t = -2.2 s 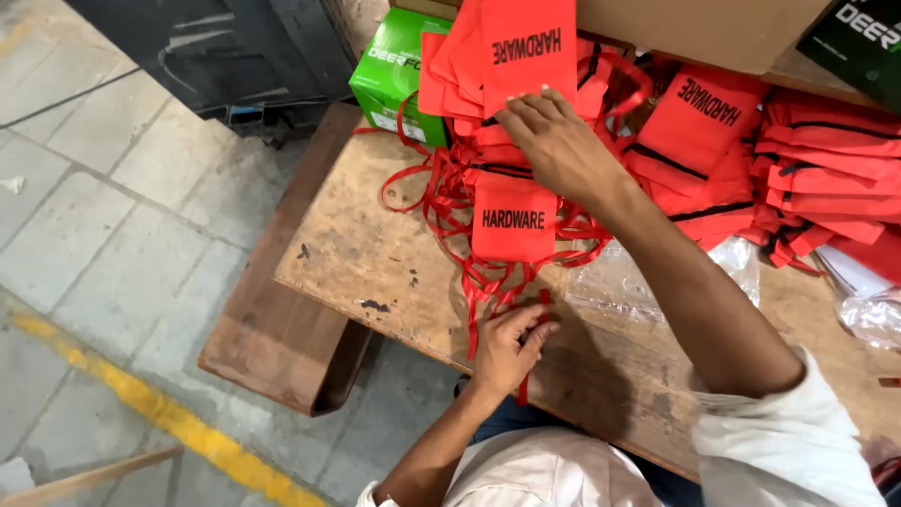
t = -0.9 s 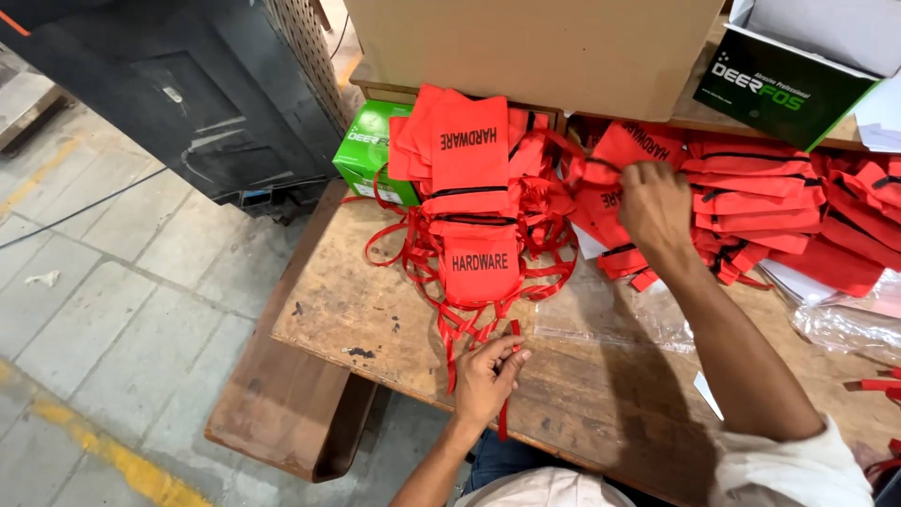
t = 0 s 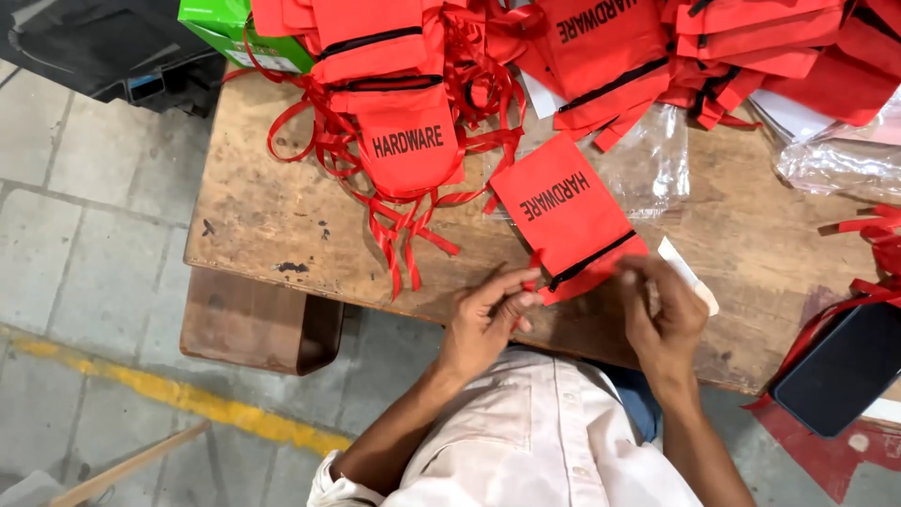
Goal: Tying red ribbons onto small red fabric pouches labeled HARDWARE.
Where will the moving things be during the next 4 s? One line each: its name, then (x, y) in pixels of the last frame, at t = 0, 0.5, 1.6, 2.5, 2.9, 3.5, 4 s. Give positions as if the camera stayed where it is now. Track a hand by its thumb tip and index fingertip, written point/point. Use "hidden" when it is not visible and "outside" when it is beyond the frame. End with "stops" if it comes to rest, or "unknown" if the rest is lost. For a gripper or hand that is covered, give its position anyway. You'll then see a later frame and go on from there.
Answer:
red ribbon: (534, 270) (613, 307) (560, 308) (556, 315) (618, 333) (596, 327) (597, 326)
left hand: (530, 295)/(536, 272) (574, 304)/(565, 253) (554, 272)/(568, 268) (563, 302)/(574, 290) (565, 296)/(575, 284) stops
right hand: (630, 272)/(628, 259) (627, 310)/(616, 303) (621, 258)/(603, 259) (622, 258)/(604, 262) (627, 327)/(605, 319) (597, 327)/(603, 353) (600, 323)/(609, 352)

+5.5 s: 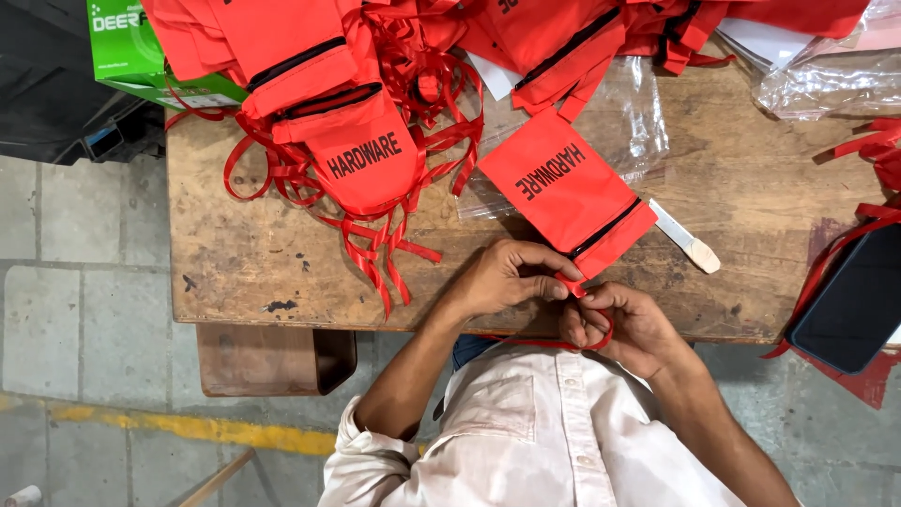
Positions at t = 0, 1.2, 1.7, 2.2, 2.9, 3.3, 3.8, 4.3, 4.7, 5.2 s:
red HARDWARE pouch: (566, 193) (572, 192) (572, 190) (569, 191) (561, 187) (559, 187) (555, 178) (550, 175) (535, 184) (450, 311)
red ribbon: (597, 321) (589, 314) (581, 325) (576, 331) (558, 275) (550, 267) (555, 252) (549, 262) (530, 261) (440, 288)
left hand: (566, 292)/(573, 273) (562, 271)/(571, 246) (552, 274)/(559, 252) (547, 265)/(544, 257) (543, 268)/(544, 258) (540, 268)/(538, 259) (560, 285)/(551, 271) (540, 292)/(545, 280) (513, 295)/(507, 280) (411, 302)/(437, 295)
right hand: (591, 296)/(606, 324) (584, 280)/(581, 307) (577, 278)/(562, 299) (574, 282)/(557, 303) (549, 292)/(554, 252) (557, 272)/(550, 268) (564, 257)/(555, 255) (576, 240)/(568, 242) (559, 234)/(547, 236) (489, 280)/(453, 265)

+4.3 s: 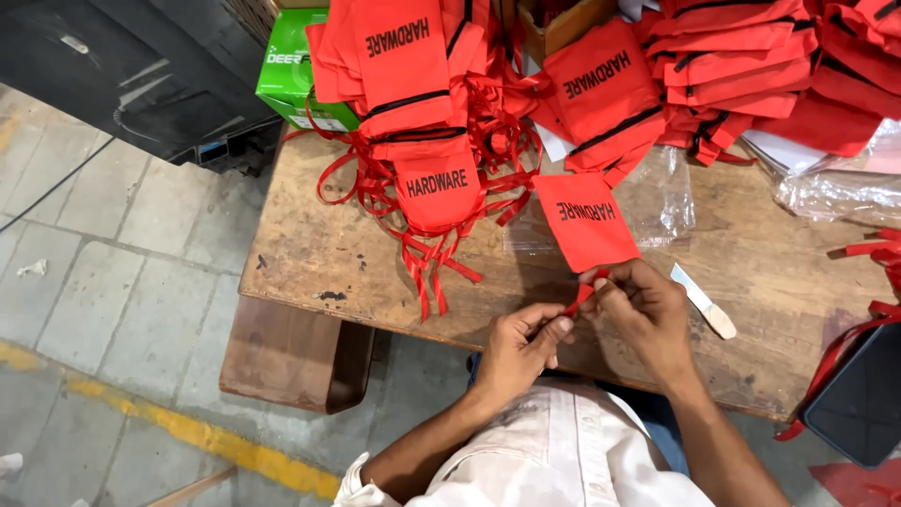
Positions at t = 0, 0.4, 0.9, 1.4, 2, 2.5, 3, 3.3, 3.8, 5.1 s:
red HARDWARE pouch: (588, 225) (577, 226) (499, 301) (452, 321) (494, 299) (479, 282) (437, 283) (512, 278) (459, 317) (476, 254)
red ribbon: (579, 299) (564, 289) (495, 280) (447, 249) hidden hidden (440, 259) (433, 232) (417, 228) (456, 232)
left hand: (567, 322)/(572, 315) (546, 312)/(543, 300) (468, 290)/(488, 291) (435, 270)/(449, 248) (489, 271)/(486, 259) (456, 281)/(452, 263) (449, 270)/(437, 255) (447, 254)/(439, 245) (437, 246)/(425, 236) (436, 257)/(455, 259)
right hand: (604, 282)/(597, 283) (591, 272)/(580, 272) (536, 278)/(512, 258) (478, 262)/(455, 246) (475, 259)/(448, 250) (483, 259)/(459, 246) (459, 263)/(448, 247) (456, 241)/(448, 227) (439, 237)/(424, 233) (483, 187)/(479, 191)

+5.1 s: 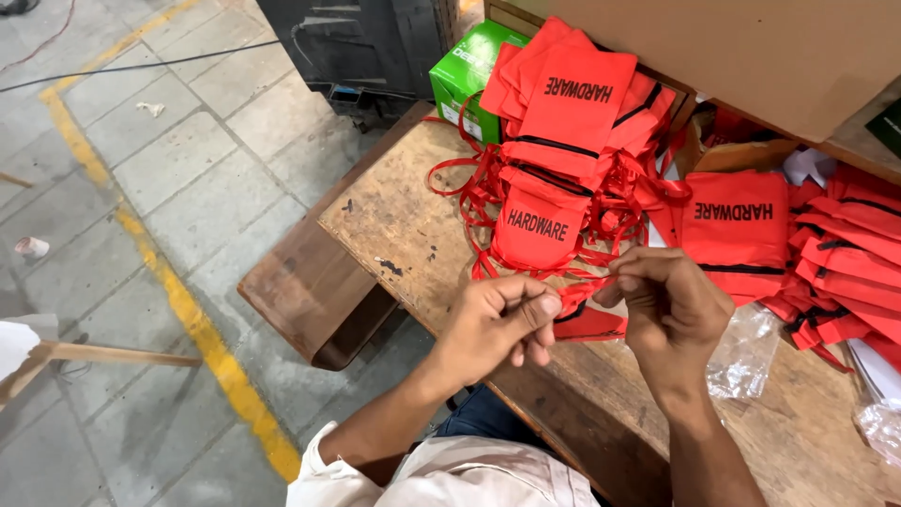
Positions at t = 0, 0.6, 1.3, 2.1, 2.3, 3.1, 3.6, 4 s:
red HARDWARE pouch: (587, 321) (587, 319) (585, 325) (556, 360) (561, 329) (531, 312) (540, 317) (548, 303)
red ribbon: (580, 292) (581, 294) (577, 283) (561, 288) (561, 292) (574, 277) (577, 299) (564, 291)
left hand: (550, 302)/(559, 312) (576, 313)/(590, 311) (567, 301)/(570, 282) (563, 288)/(556, 277) (563, 296)/(558, 288) (548, 270)/(559, 279) (565, 294)/(572, 297) (557, 270)/(557, 267)
right hand: (630, 268)/(628, 270) (608, 306)/(594, 289) (592, 281)/(577, 272) (573, 319)/(560, 287) (566, 307)/(566, 281) (578, 303)/(584, 282) (578, 307)/(595, 293) (601, 333)/(601, 329)

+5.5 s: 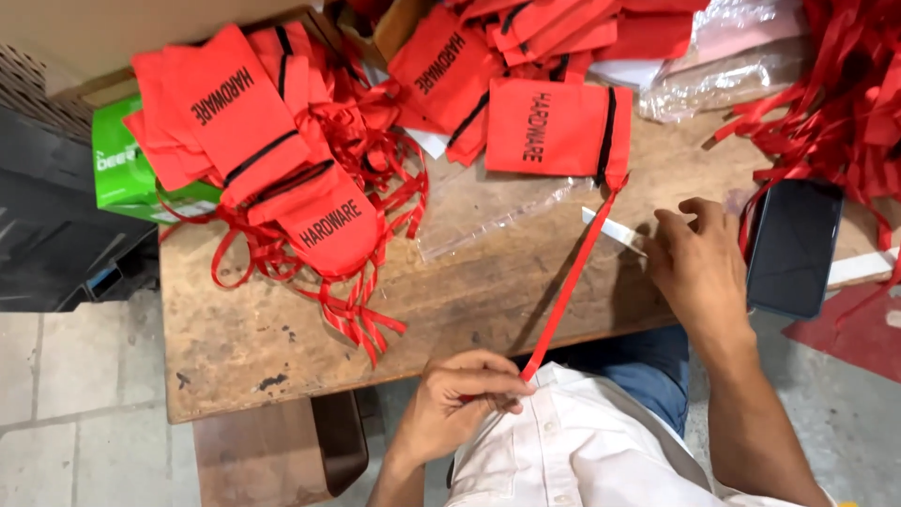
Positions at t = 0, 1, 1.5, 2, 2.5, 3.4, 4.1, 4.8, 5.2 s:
red HARDWARE pouch: (558, 130) (558, 130) (558, 130) (558, 130) (558, 130) (558, 130) (555, 135) (253, 290) (253, 290)
red ribbon: (567, 289) (519, 305) (527, 301) (513, 311) (508, 305) (536, 298) (579, 278) (374, 384) (374, 384)
red ribbon length: hidden hidden hidden hidden hidden (406, 419) (450, 452) (468, 450) (477, 450)
small knife with pale handle: (617, 231) (543, 381) (529, 359) (505, 366) (525, 346) (679, 241) (668, 243) (657, 244) (657, 244)
left hand: (501, 396)/(526, 389) (477, 374)/(513, 360) (487, 378)/(490, 351) (480, 368)/(483, 351) (466, 358)/(470, 354) (381, 389)/(371, 357) (453, 414)/(455, 405) (483, 451)/(487, 434) (501, 446)/(503, 432)
right hand: (651, 245)/(659, 213) (559, 403)/(558, 398) (547, 385)/(543, 377) (525, 398)/(519, 391) (544, 380)/(539, 374) (688, 276)/(701, 262) (588, 191)/(595, 183) (335, 347)/(305, 315) (494, 204)/(491, 181)

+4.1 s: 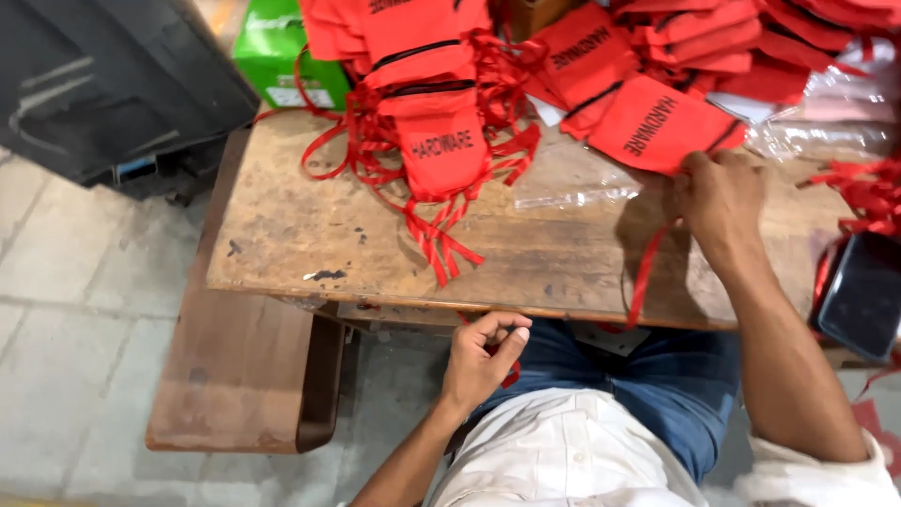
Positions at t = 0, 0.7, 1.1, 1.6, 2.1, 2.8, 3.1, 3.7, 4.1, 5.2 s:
red HARDWARE pouch: (662, 127) (350, 179) stops
red HARDWARE pouch: (584, 59) (584, 59) (584, 59) (595, 57) (583, 128) (618, 151) (588, 262) (601, 264) (601, 264) (584, 259)
red HARDWARE pouch: hidden hidden hidden (581, 93) (546, 144) (585, 156) stops
red ribbon: (648, 261) (440, 296) stops
red ribbon length: (510, 369) (526, 374) (531, 379) (541, 390) (555, 391) (572, 392) (632, 380) (658, 364) (671, 377) (657, 366)
left hand: (523, 333)/(524, 327) (545, 375)/(550, 362) (562, 376)/(564, 366) (574, 386)/(575, 375) (588, 390)/(589, 380) (610, 392)/(609, 385) (616, 353)/(617, 354) (641, 347)/(640, 348) (646, 355)/(642, 355) (628, 321)/(606, 330)
right hand: (683, 177)/(691, 172) (428, 240)/(411, 201) (607, 158)/(610, 137) (645, 85)/(637, 77) (618, 186)/(616, 162) (659, 213)/(659, 197) (673, 297)/(644, 259) (661, 375)/(644, 360) (678, 363)/(669, 357) (663, 372)/(648, 373)

